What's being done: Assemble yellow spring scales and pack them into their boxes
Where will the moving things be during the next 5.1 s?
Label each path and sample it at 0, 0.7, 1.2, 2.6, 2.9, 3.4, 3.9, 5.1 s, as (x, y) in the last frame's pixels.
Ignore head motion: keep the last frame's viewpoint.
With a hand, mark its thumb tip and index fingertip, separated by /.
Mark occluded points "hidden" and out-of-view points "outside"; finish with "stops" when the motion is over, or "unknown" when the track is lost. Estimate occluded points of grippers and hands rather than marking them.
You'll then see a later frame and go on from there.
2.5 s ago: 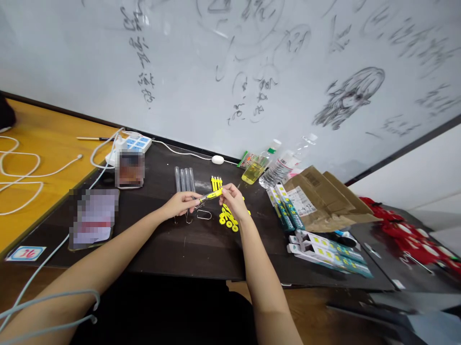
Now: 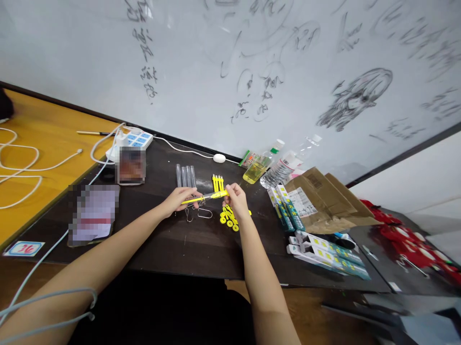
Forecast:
left hand: (197, 188)/(202, 196) (199, 192)/(202, 197) (195, 187)/(200, 195) (199, 192)/(201, 198) (200, 195)/(202, 199) (200, 200)/(203, 198) (200, 198)/(203, 198) (197, 193)/(201, 197)

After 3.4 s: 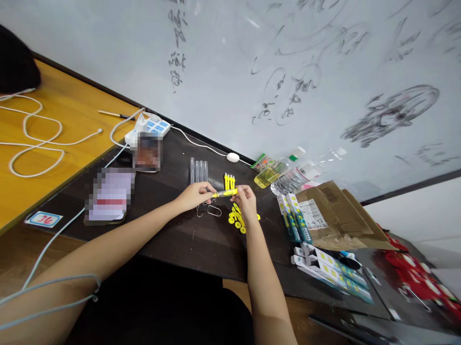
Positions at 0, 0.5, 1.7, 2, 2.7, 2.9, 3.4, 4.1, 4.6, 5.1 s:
left hand: (213, 196)/(216, 195) (213, 195)/(216, 195) (212, 188)/(214, 193) (207, 187)/(210, 193) (206, 182)/(212, 190) (210, 190)/(214, 189) (214, 189)/(216, 187) (216, 193)/(218, 190) stops
right hand: (239, 188)/(237, 189) (240, 188)/(239, 189) (241, 187)/(238, 185) (240, 188)/(236, 186) (240, 186)/(238, 185) (245, 185)/(244, 185) (244, 186)/(242, 186) (242, 186)/(241, 187) (247, 185)/(244, 192) (248, 192)/(247, 187)

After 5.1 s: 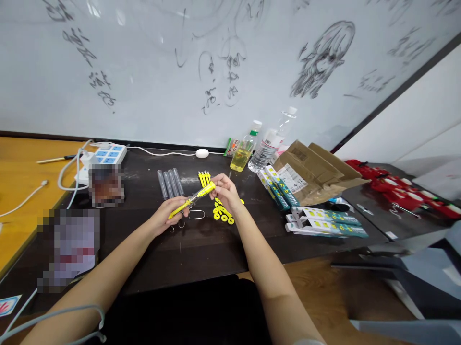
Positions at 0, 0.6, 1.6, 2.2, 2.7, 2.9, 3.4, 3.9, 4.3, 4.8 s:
yellow spring scale: (192, 200) (187, 207) (186, 198) (185, 198) (181, 196) (180, 195) (183, 194) (180, 192) stops
small yellow plastic cap: hidden hidden hidden hidden hidden hidden hidden hidden (216, 210) (211, 186)
left hand: (187, 201)/(190, 204) (173, 190)/(177, 212) (171, 186)/(178, 204) (156, 184)/(183, 195) (153, 183)/(172, 196) (149, 183)/(162, 199) (161, 184)/(180, 193) (154, 182)/(174, 191) stops
right hand: (215, 188)/(214, 183) (205, 211)/(207, 199) (208, 186)/(206, 185) (207, 184)/(207, 186) (205, 186)/(206, 187) (203, 188)/(205, 187) (211, 183)/(207, 180) (217, 191)/(218, 193) (219, 212)/(215, 211) (210, 187)/(213, 186)

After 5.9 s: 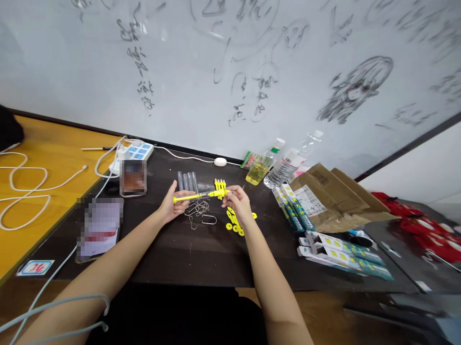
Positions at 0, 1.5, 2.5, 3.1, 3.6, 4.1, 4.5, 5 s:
small yellow plastic cap: (224, 193) (229, 203) (225, 197) (224, 196) (226, 199) (225, 197) (228, 197) (229, 199)
right hand: (227, 193)/(228, 191) (230, 191)/(231, 198) (227, 193)/(229, 194) (226, 193)/(228, 198) (228, 191)/(227, 208) (227, 193)/(228, 201) (231, 191)/(228, 199) (232, 190)/(228, 207)

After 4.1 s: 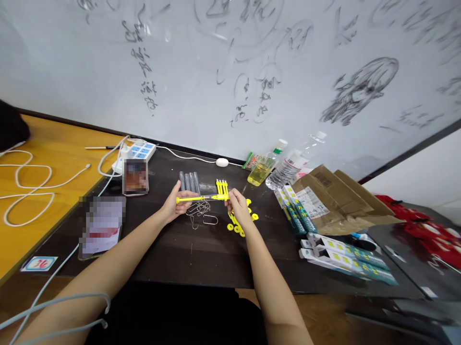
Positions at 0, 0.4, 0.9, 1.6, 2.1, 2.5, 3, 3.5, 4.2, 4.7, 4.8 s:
yellow spring scale: (202, 198) (203, 199) (204, 199) (202, 199) (203, 198) (205, 197) (208, 200) (206, 208) (196, 221) stops
small yellow plastic cap: (227, 196) (230, 197) (231, 199) (225, 198) (227, 197) (230, 193) (229, 192) (226, 193) (211, 199) stops
left hand: (181, 181)/(197, 196) (181, 181)/(197, 196) (182, 182)/(198, 197) (181, 181)/(197, 197) (182, 180)/(199, 195) (192, 188)/(201, 195) (201, 202)/(207, 199) (207, 210)/(211, 203) (209, 210)/(211, 194) stops
right hand: (228, 192)/(230, 201) (233, 190)/(229, 198) (234, 190)/(230, 206) (227, 192)/(228, 207) (230, 190)/(226, 203) (233, 189)/(233, 192) (232, 190)/(234, 191) (228, 192)/(229, 193) (213, 199)/(213, 199) stops

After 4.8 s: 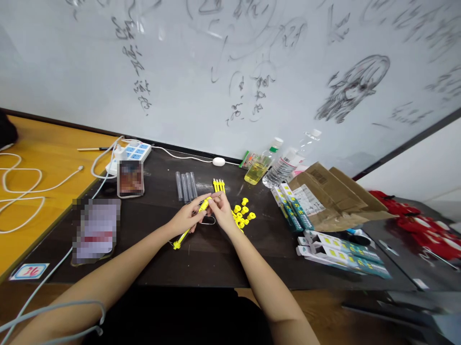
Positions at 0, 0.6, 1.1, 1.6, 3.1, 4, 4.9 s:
yellow spring scale: (193, 221) (192, 218) (191, 217) (193, 217) (191, 215) (192, 213) (193, 212)
oval metal ring: (208, 219) (207, 219) (206, 217) (206, 207) (203, 208) stops
left hand: (205, 212)/(208, 194) (203, 207)/(204, 189) (203, 206)/(203, 193) (203, 203)/(199, 204) (202, 205)/(197, 207) (200, 207)/(196, 207) (199, 209)/(197, 207)
right hand: (209, 200)/(212, 200) (208, 220)/(210, 219) (212, 221)/(210, 222) (209, 205)/(208, 207) (207, 205)/(205, 205) (206, 207)/(203, 206) (204, 205)/(201, 208)

